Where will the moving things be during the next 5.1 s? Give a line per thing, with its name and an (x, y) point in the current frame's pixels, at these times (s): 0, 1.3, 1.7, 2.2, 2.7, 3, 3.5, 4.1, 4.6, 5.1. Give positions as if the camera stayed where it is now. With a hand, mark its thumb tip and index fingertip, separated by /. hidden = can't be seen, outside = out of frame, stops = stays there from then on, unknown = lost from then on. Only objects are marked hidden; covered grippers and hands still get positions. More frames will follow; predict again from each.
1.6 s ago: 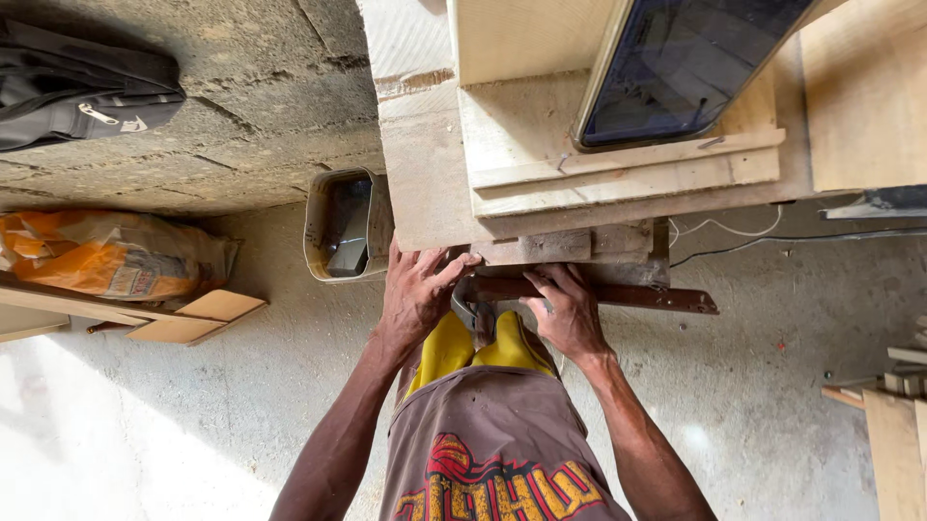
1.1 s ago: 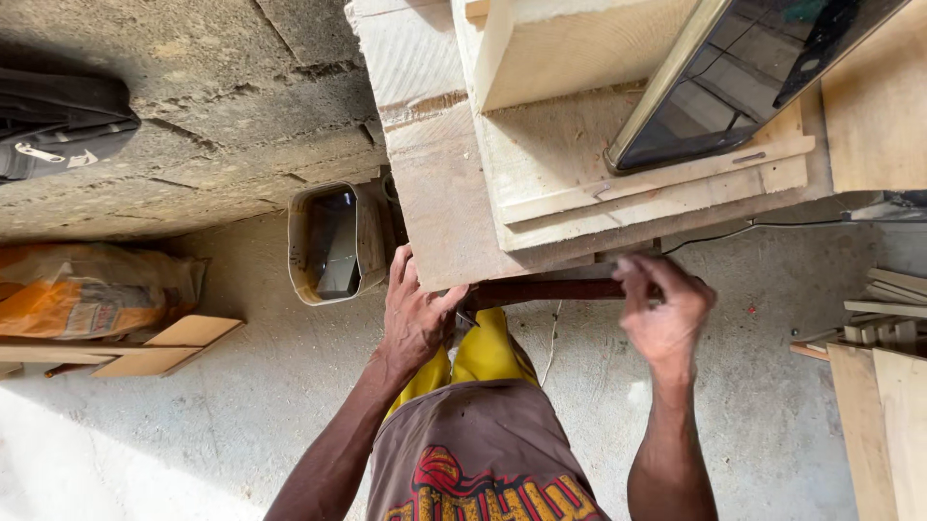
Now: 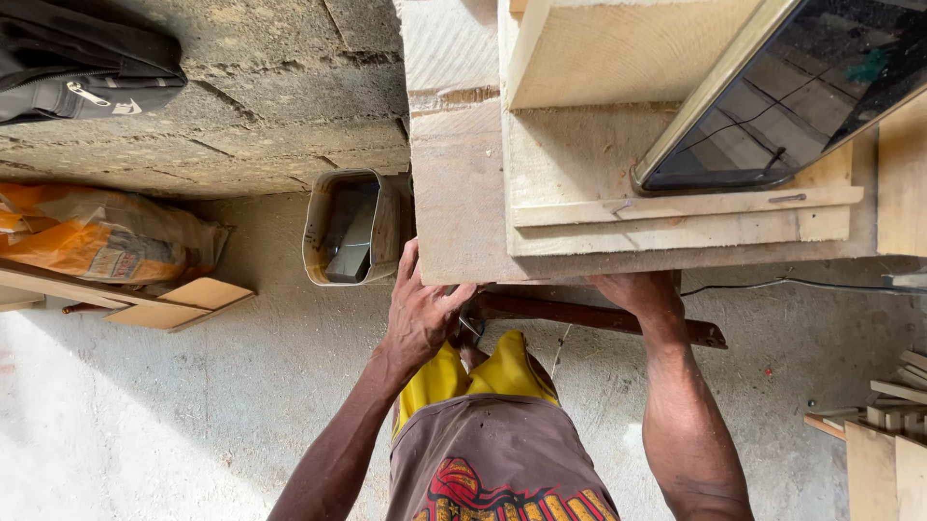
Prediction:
left hand: (459, 294)/(478, 276) (465, 298)/(487, 275) (465, 299)/(489, 276) (467, 300)/(489, 276) (460, 309)/(486, 276) (466, 302)/(488, 273) (470, 300)/(490, 273) (470, 305)/(490, 283) (499, 304)/(509, 271) (515, 311)/(516, 284)
right hand: (572, 256)/(588, 225) (574, 263)/(592, 227) (580, 261)/(596, 227) (575, 268)/(593, 234) (574, 273)/(585, 238) (570, 272)/(584, 234) (591, 262)/(597, 250) (604, 259)/(613, 241) (636, 250)/(647, 218) (640, 245)/(639, 234)

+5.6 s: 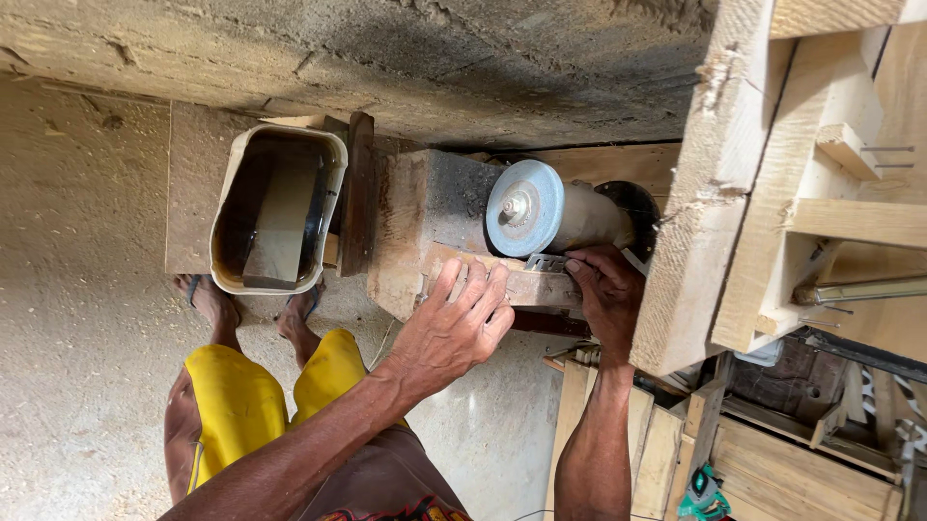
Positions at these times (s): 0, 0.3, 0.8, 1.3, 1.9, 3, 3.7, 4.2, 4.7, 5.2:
claw hammer with wooden handle: (558, 326) (558, 326) (558, 326) (558, 326) (558, 326) (558, 326) (558, 326) (558, 326) (558, 326) (528, 360)
left hand: (485, 324)/(489, 296) (466, 318)/(485, 289) (418, 317)/(442, 290) (386, 307)/(407, 292) (361, 305)/(378, 292) (383, 313)/(397, 288) (411, 308)/(429, 287) (403, 307)/(425, 285) (370, 310)/(401, 288) (355, 312)/(390, 277)
right hand: (571, 265)/(570, 255) (583, 288)/(594, 271) (527, 305)/(548, 287) (509, 305)/(529, 277) (507, 302)/(525, 274) (489, 278)/(498, 260) (464, 275)/(481, 255) (460, 276)/(473, 258) (471, 331)/(480, 311) (452, 355)/(459, 334)

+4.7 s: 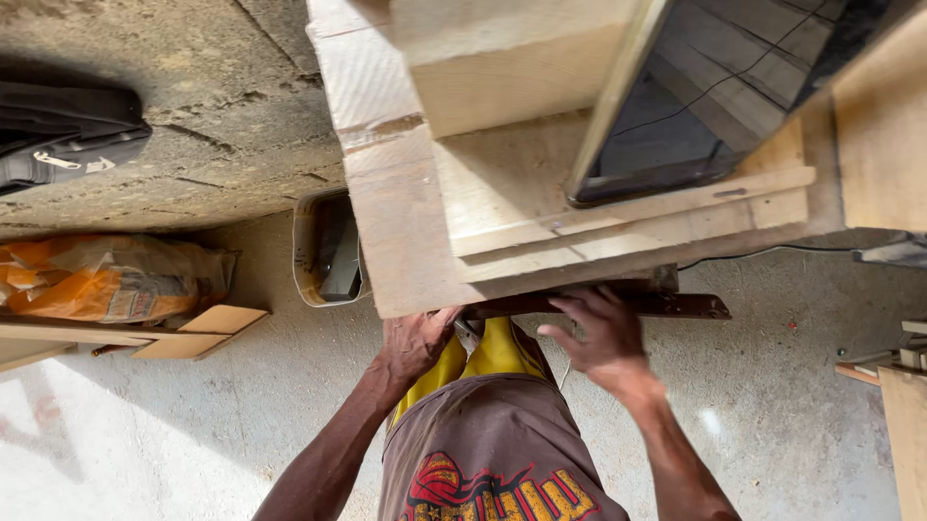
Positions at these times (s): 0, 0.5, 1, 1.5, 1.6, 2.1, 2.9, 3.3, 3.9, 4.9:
claw hammer with wooden handle: (568, 302) (590, 350) (673, 406) (659, 425) (660, 427) (635, 429) (531, 452) (540, 449) (655, 473) (656, 423)
left hand: (449, 315)/(467, 291) (438, 318)/(456, 283) (443, 295)/(471, 263) (453, 295)/(476, 260) (452, 293)/(476, 260) (449, 295)/(475, 260) (458, 289)/(478, 260) (457, 287)/(478, 258) (524, 275)/(558, 248) (548, 272)/(563, 256)
right hand: (550, 324)/(557, 301) (558, 353)/(561, 330) (632, 375)/(648, 333) (628, 373)/(638, 324) (631, 367)/(641, 322) (620, 365)/(631, 322) (554, 364)/(557, 322) (549, 354)/(554, 310) (614, 396)/(647, 362) (609, 363)/(635, 330)

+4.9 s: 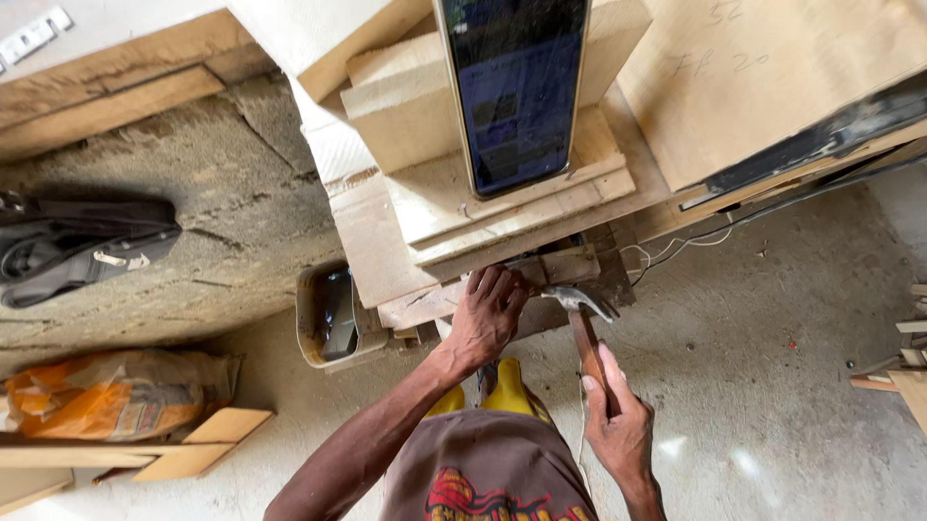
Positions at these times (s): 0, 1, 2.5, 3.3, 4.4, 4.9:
claw hammer with wooden handle: (597, 379) (563, 328) (576, 333) (578, 339) (615, 371) (612, 360)
left hand: (518, 306)/(526, 289) (521, 330)/(525, 315) (535, 349)/(554, 320) (501, 350)/(503, 356) (506, 298)/(515, 278) (488, 305)/(500, 292)
right hand: (589, 380)/(605, 345) (538, 310)/(551, 298) (561, 310)/(561, 313) (555, 324)/(559, 331) (594, 371)/(595, 324) (583, 347)/(596, 317)

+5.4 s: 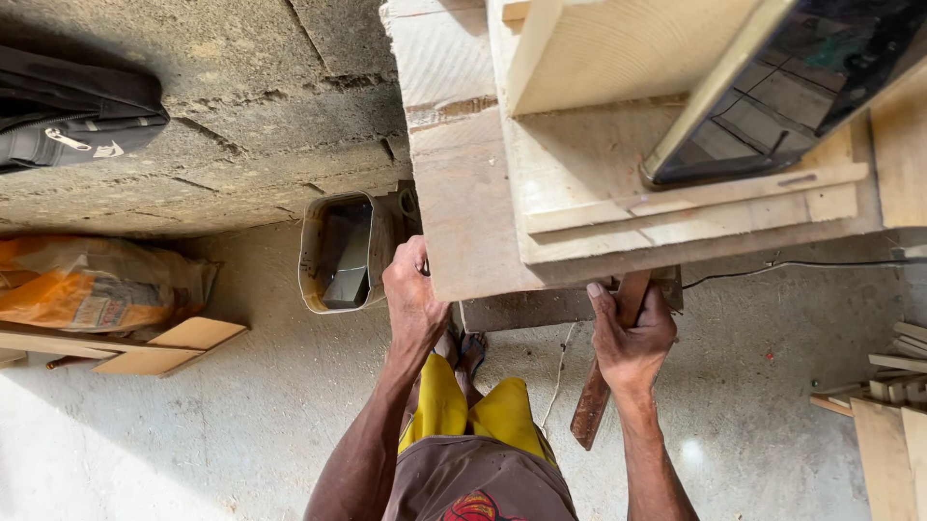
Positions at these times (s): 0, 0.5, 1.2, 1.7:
claw hammer with wooden handle: (620, 327) (618, 333) (617, 337) (671, 399)
left hand: (462, 258)/(446, 249) (465, 262)/(447, 252) (498, 336)/(517, 311) (499, 318)/(526, 291)
right hand: (600, 290)/(609, 292) (600, 298)/(614, 287) (604, 306)/(614, 302) (640, 378)/(651, 334)

